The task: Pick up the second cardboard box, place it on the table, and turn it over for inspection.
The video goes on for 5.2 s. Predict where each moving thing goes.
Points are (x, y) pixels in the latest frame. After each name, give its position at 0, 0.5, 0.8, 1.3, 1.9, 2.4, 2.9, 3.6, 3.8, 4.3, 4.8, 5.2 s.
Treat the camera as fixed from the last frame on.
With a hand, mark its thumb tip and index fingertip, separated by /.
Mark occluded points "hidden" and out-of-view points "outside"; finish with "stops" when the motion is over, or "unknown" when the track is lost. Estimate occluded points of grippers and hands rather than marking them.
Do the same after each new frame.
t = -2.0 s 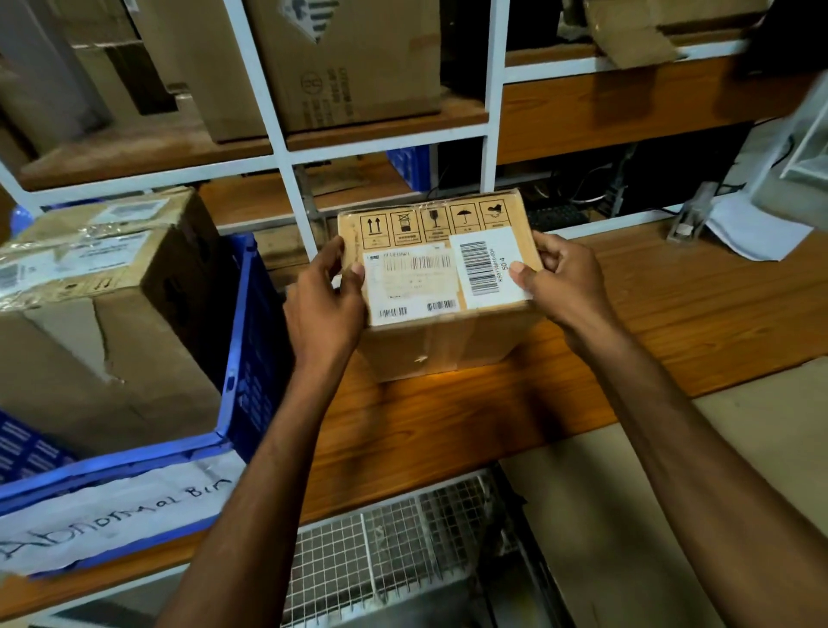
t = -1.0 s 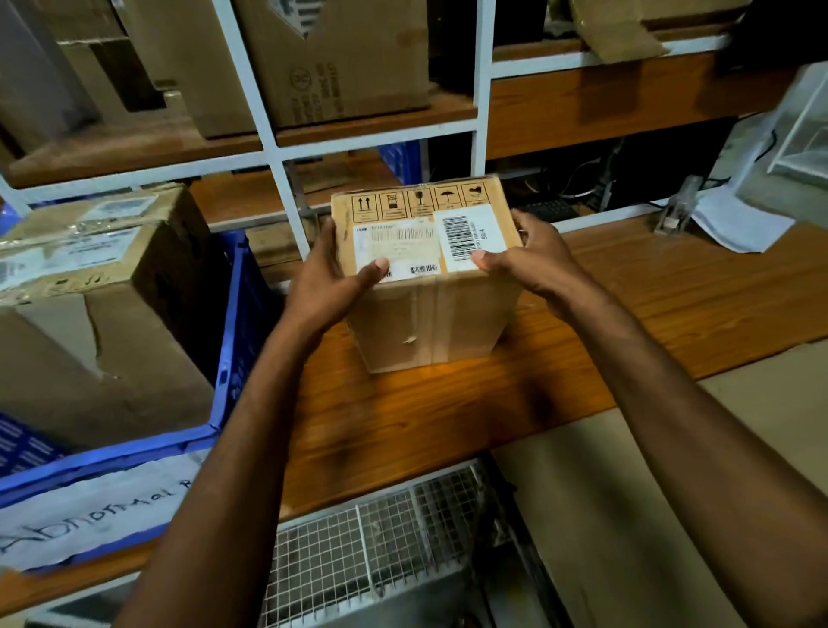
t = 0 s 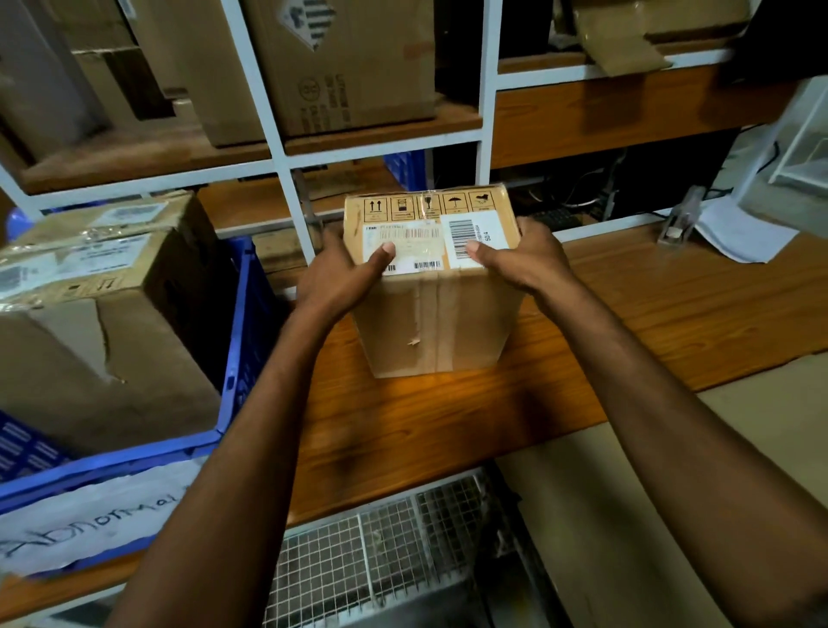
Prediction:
small PICO cardboard box: (433, 277) (434, 279) (442, 285) (443, 335) (440, 333) (440, 332) (444, 334) (440, 333) (439, 332) (441, 323) stops
left hand: (386, 244)/(347, 228) (353, 250)/(341, 244) (358, 221)/(334, 206) (410, 229)/(349, 229) (396, 251)/(357, 231) (361, 233)/(355, 228) (418, 262)/(352, 218) (377, 260)/(347, 225) (357, 250)/(347, 223) (373, 252)/(343, 218) (412, 285)/(335, 219) (421, 300)/(330, 223)
right hand: (473, 246)/(499, 226) (510, 239)/(507, 234) (505, 218)/(527, 195) (462, 224)/(511, 206) (483, 238)/(511, 211) (509, 228)/(510, 205) (460, 257)/(514, 205) (479, 267)/(513, 224) (496, 252)/(504, 236) (505, 246)/(502, 259) (465, 273)/(510, 251) (449, 300)/(516, 242)

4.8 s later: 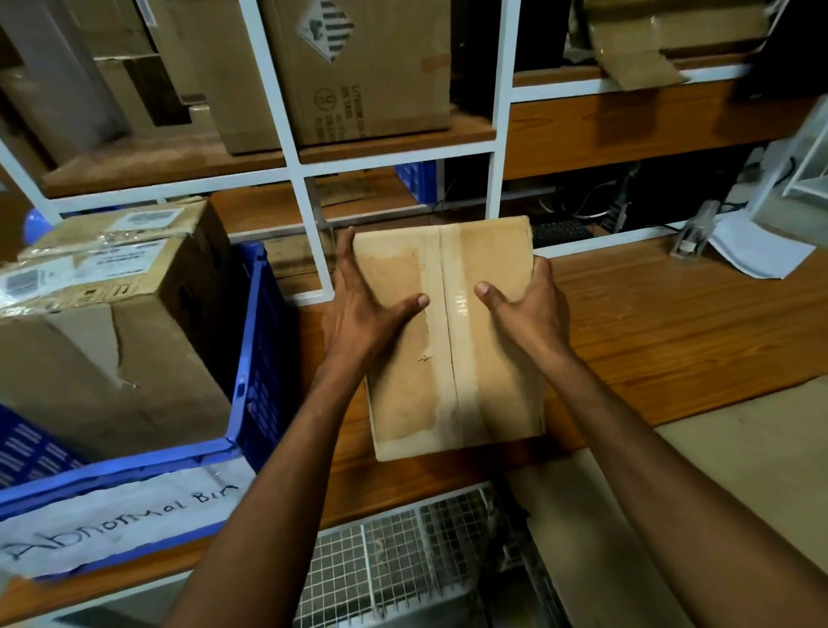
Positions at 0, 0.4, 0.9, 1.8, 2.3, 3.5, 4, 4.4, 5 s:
small PICO cardboard box: (450, 335) (451, 336) (449, 332) (443, 316) (443, 316) (441, 308) (442, 307) (443, 311) (441, 323)
left hand: (425, 299)/(350, 231) (434, 313)/(345, 235) (376, 300)/(350, 277) (424, 327)/(352, 284) (427, 340)/(353, 295) (440, 383)/(360, 315) (400, 372)/(367, 330) (384, 361)/(370, 343) (378, 348)/(371, 344)
right hand: (478, 288)/(523, 265) (461, 314)/(530, 257) (506, 300)/(513, 283) (467, 310)/(519, 290) (468, 332)/(523, 292) (461, 384)/(523, 314) (497, 362)/(510, 336) (504, 348)/(516, 337) (504, 339)/(509, 331)

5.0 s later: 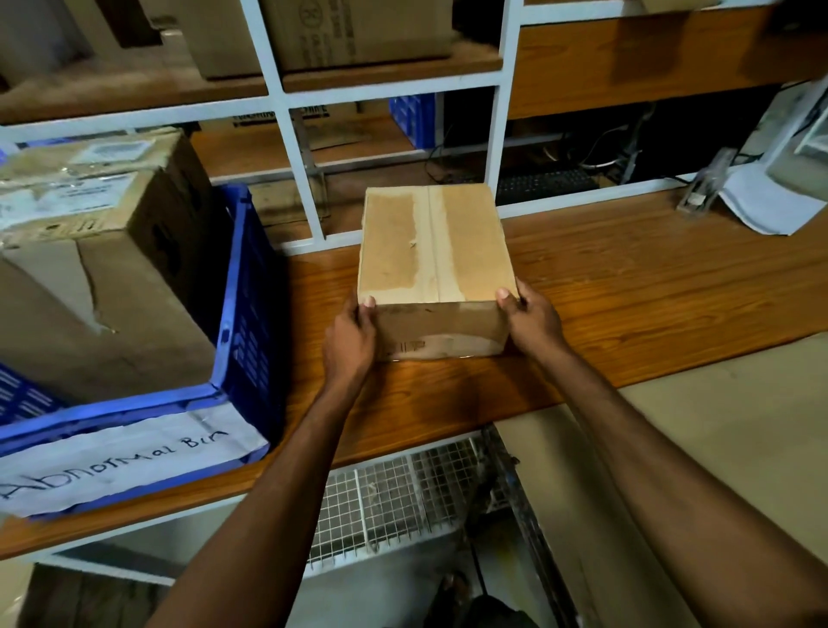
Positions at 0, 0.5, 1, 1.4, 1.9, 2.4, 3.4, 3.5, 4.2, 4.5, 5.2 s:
small PICO cardboard box: (436, 272) (447, 300) (446, 258) (445, 252) (444, 246) (443, 240) (441, 239) (441, 242) (451, 233) (450, 232) (451, 308)
left hand: (369, 296)/(362, 292) (362, 245)/(348, 255) (403, 193)/(335, 199) (417, 206)/(331, 175) (419, 220)/(344, 165) (354, 191)/(350, 186) (428, 254)/(341, 176) (427, 266)/(342, 177) (385, 235)/(366, 188) (385, 231)/(353, 196) (372, 168)/(353, 175)
right hand: (502, 289)/(507, 282) (532, 225)/(520, 249) (485, 187)/(523, 193) (473, 214)/(539, 180) (478, 229)/(529, 178) (528, 188)/(522, 217) (470, 258)/(536, 187) (481, 278)/(538, 188) (536, 227)/(540, 187) (545, 211)/(537, 195) (536, 166)/(531, 172)

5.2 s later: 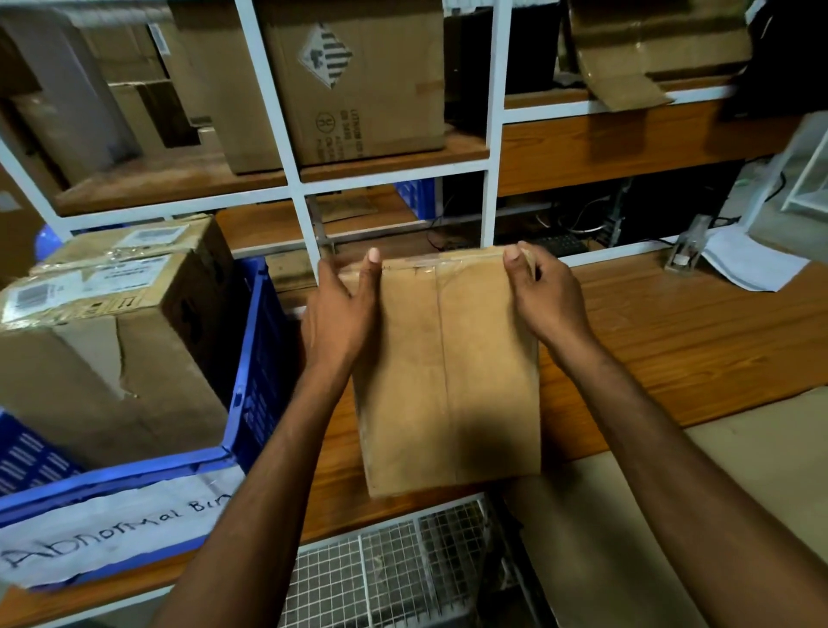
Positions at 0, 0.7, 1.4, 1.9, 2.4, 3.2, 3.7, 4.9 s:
small PICO cardboard box: (446, 369) (445, 359) (441, 346) (439, 343) (438, 339) (439, 343) (435, 337) (431, 323)
left hand: (373, 251)/(358, 255) (426, 287)/(342, 253) (382, 301)/(338, 265) (397, 311)/(337, 272) (432, 338)/(345, 294) (359, 313)/(356, 333) (405, 328)/(355, 329) (396, 363)/(353, 334)
right hand: (515, 244)/(513, 247) (455, 278)/(514, 246) (494, 289)/(501, 281) (463, 318)/(514, 284) (458, 327)/(514, 281) (505, 302)/(507, 328) (452, 329)/(509, 315) (484, 358)/(504, 346)

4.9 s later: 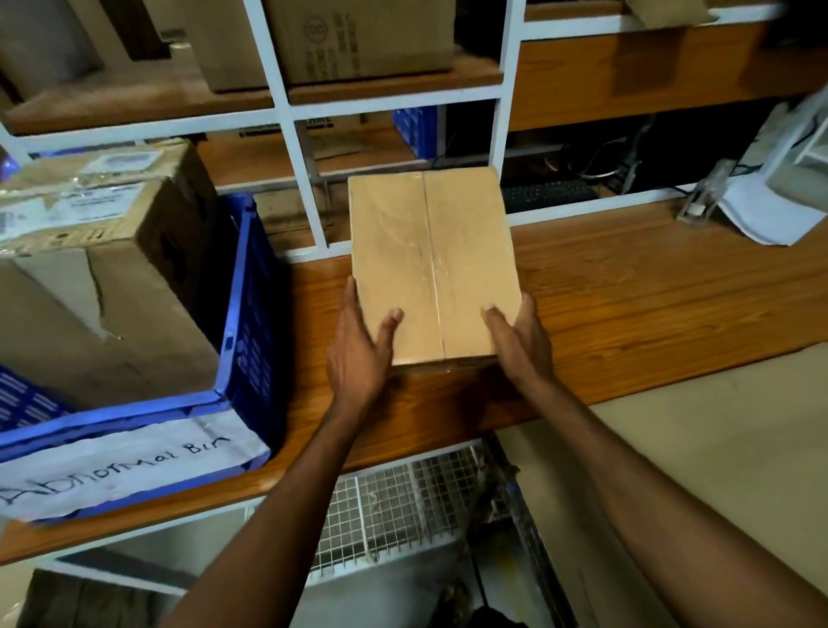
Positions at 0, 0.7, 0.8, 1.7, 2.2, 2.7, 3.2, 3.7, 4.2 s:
small PICO cardboard box: (433, 268) (432, 270) (433, 272) (438, 271) (443, 251) (453, 274) (456, 286) stops
left hand: (395, 309)/(350, 278) (422, 333)/(377, 282) (405, 324)/(373, 285) (418, 320)/(380, 312) (411, 279)/(386, 277) (379, 132)/(380, 150) (389, 154)/(398, 145) (433, 154)/(384, 156) (380, 162)/(383, 156)
right hand: (489, 306)/(510, 294) (475, 327)/(507, 283) (486, 321)/(504, 283) (492, 292)/(509, 269) (472, 221)/(523, 176) (471, 229)/(493, 172) (462, 204)/(460, 164) (454, 146)/(477, 151) (491, 158)/(480, 168)

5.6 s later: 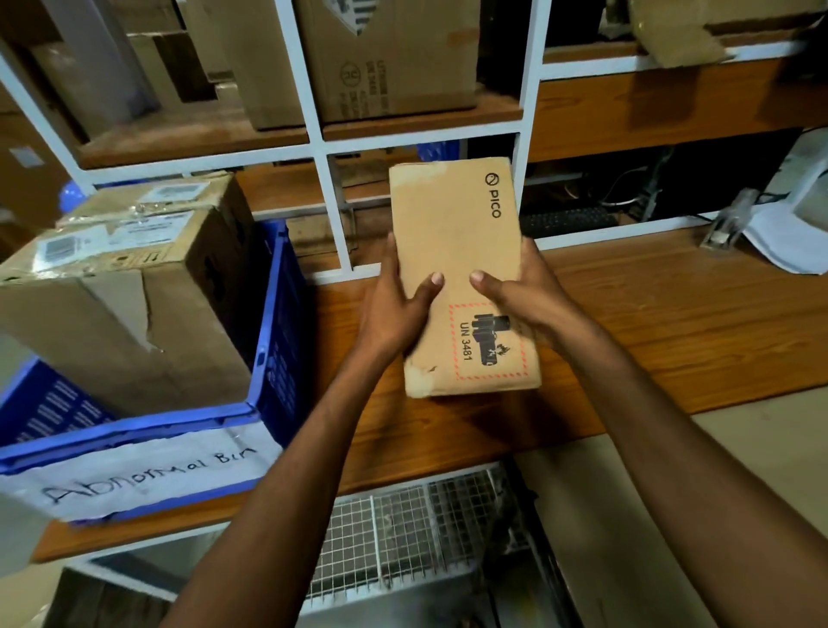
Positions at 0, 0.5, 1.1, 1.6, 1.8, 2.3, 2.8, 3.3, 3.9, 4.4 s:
small PICO cardboard box: (463, 277) (462, 274) (458, 270) (457, 273) (457, 274) (463, 283) (463, 288) (449, 304) (426, 270) (443, 276)
left hand: (430, 268)/(394, 230) (429, 279)/(391, 242) (440, 296)/(400, 259) (442, 315)/(408, 271) (420, 312)/(404, 279) (379, 312)/(381, 285) (364, 302)/(382, 289) (447, 272)/(421, 227) (493, 307)/(453, 238) (447, 286)/(432, 261)
right hand: (469, 273)/(494, 251) (487, 285)/(499, 269) (478, 299)/(496, 283) (488, 326)/(497, 282) (495, 322)/(497, 279) (503, 287)/(526, 260) (519, 219)/(560, 189) (543, 247)/(550, 239) (518, 273)/(507, 245) (507, 290)/(524, 259)

